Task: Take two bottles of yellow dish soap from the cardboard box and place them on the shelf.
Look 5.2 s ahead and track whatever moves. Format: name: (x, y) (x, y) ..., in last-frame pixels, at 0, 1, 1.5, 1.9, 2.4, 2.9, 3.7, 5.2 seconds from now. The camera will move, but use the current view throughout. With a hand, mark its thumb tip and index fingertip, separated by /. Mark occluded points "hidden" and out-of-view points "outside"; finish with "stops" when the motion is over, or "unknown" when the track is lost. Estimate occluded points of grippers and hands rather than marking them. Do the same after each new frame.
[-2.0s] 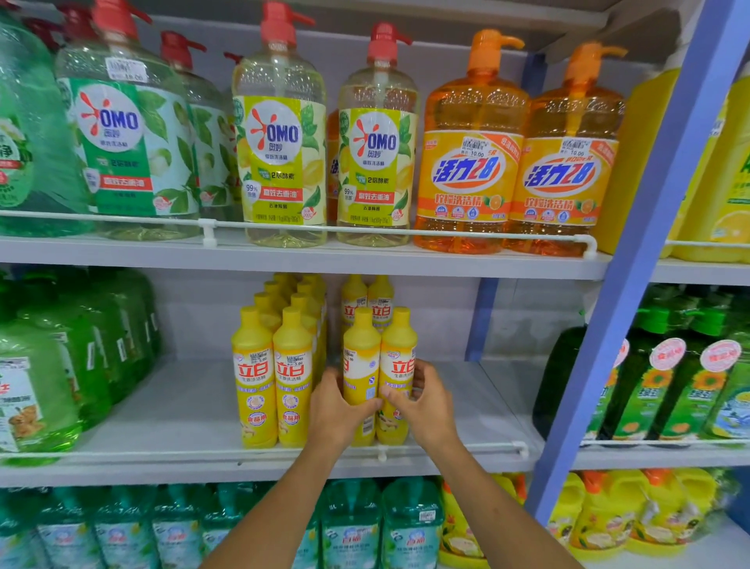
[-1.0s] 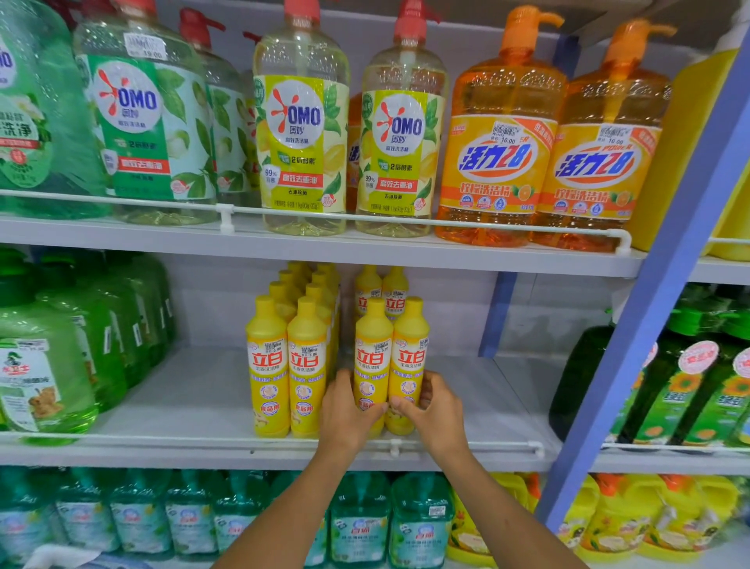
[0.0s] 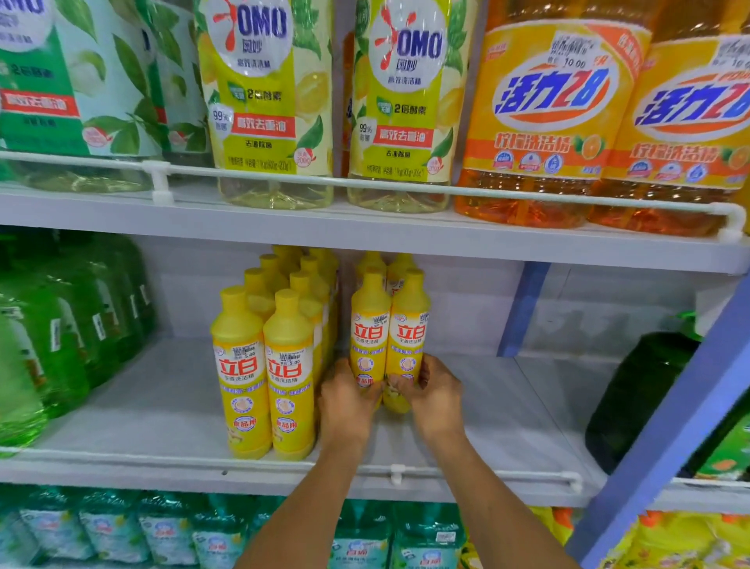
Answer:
yellow dish soap bottle: (369, 338) (369, 314) stops
yellow dish soap bottle: (405, 340) (402, 317) (401, 317) (400, 318) (402, 299) stops
left hand: (387, 378)/(356, 368) (385, 354)/(362, 339) (384, 357)/(361, 341) (389, 343)/(363, 335) (404, 418)/(388, 373) outside/(255, 537) outside outside
right hand: (389, 378)/(405, 361) (386, 350)/(402, 336) (386, 350)/(401, 336) (393, 339)/(413, 323) (425, 393)/(444, 351) outside/(370, 556) outside outside

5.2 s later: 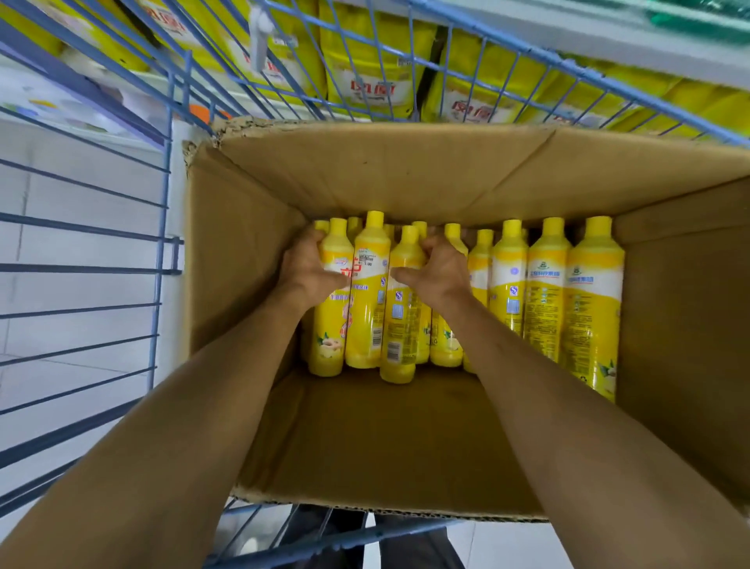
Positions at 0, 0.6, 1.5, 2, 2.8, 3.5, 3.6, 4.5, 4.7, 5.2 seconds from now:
yellow dish soap bottle: (333, 298) (354, 288) hidden hidden hidden hidden hidden hidden hidden hidden
yellow dish soap bottle: (403, 305) (443, 299) hidden hidden hidden hidden hidden hidden hidden hidden
left hand: (352, 283)/(327, 241) (386, 283)/(358, 205) unknown
right hand: (394, 270)/(421, 246) (422, 280)/(450, 247) unknown

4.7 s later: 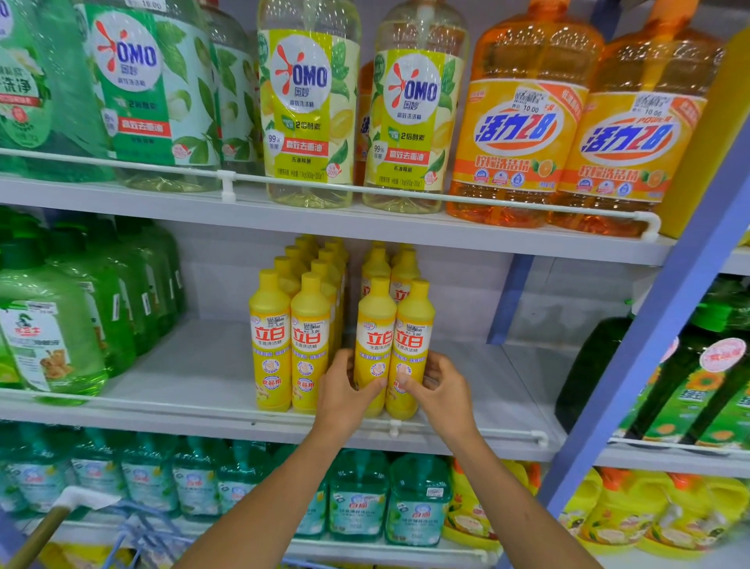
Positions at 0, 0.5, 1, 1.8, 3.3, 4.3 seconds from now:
yellow dish soap bottle: (375, 346) (374, 337) (374, 319) (374, 312) stops
yellow dish soap bottle: (410, 350) (407, 341) (404, 323) (404, 316) stops
left hand: (387, 380)/(365, 354) (387, 374)/(365, 352) (385, 355)/(364, 342) (383, 347)/(367, 331) (388, 360)/(372, 352) outside/(242, 547)
right hand: (399, 377)/(416, 354) (392, 377)/(407, 358) (391, 353)/(404, 342) (388, 344)/(404, 334) (395, 354)/(416, 346) outside/(321, 522)

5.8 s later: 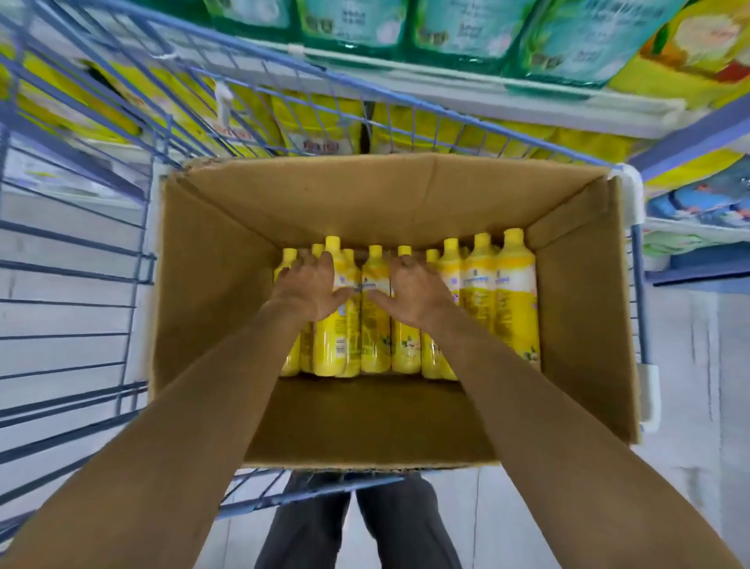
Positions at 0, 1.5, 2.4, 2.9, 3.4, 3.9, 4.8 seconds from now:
left hand: (353, 290)/(322, 263) (356, 311)/(337, 264) unknown
right hand: (366, 290)/(389, 258) (365, 304)/(369, 276) unknown

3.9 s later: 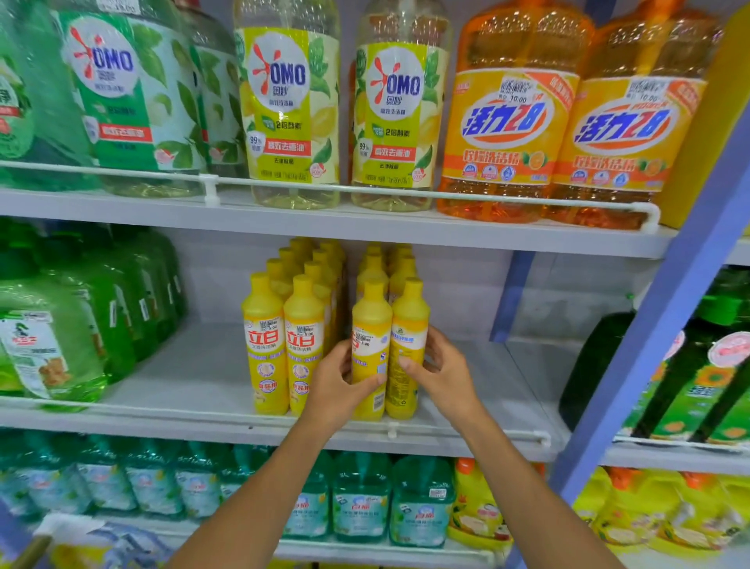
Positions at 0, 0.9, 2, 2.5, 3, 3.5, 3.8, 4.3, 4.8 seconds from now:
yellow dish soap bottle: (370, 350) (370, 348) (368, 341) (369, 336) (369, 329) (368, 327) (365, 332) stops
yellow dish soap bottle: (407, 348) (407, 351) (403, 344) (404, 339) (402, 332) stops
left hand: (385, 378)/(370, 342) (382, 382)/(361, 350) (382, 379)/(358, 357) (379, 384)/(359, 361) (380, 376)/(358, 361) (382, 373)/(362, 362) (383, 397)/(363, 384) (325, 525)/(298, 452) outside
right hand: (401, 359)/(410, 328) (389, 377)/(415, 350) (378, 383)/(406, 363) (386, 380)/(404, 363) (384, 372)/(405, 357) (384, 371)/(404, 362) (398, 395)/(420, 375) (349, 519)/(373, 442) outside

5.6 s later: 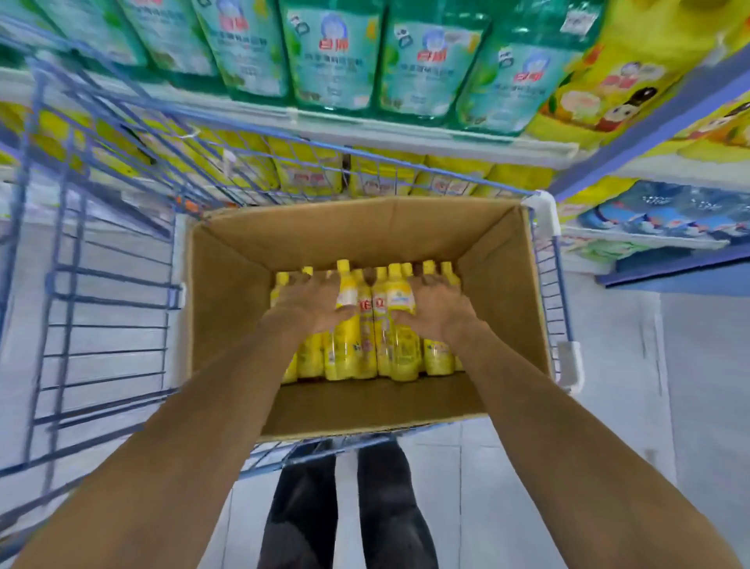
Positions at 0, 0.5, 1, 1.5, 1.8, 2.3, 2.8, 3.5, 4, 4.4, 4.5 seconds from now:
yellow dish soap bottle: (346, 319) (347, 316) (357, 302) (399, 147) hidden hidden hidden hidden hidden hidden hidden
yellow dish soap bottle: (402, 323) (399, 319) (389, 303) (472, 161) hidden hidden hidden hidden hidden hidden hidden
left hand: (354, 306)/(330, 278) (359, 303)/(336, 283) (365, 301)/(351, 269) (408, 147)/(394, 48) unknown
right hand: (392, 310)/(416, 284) (383, 302)/(404, 277) (372, 290)/(392, 257) (453, 117)/(499, 40) unknown

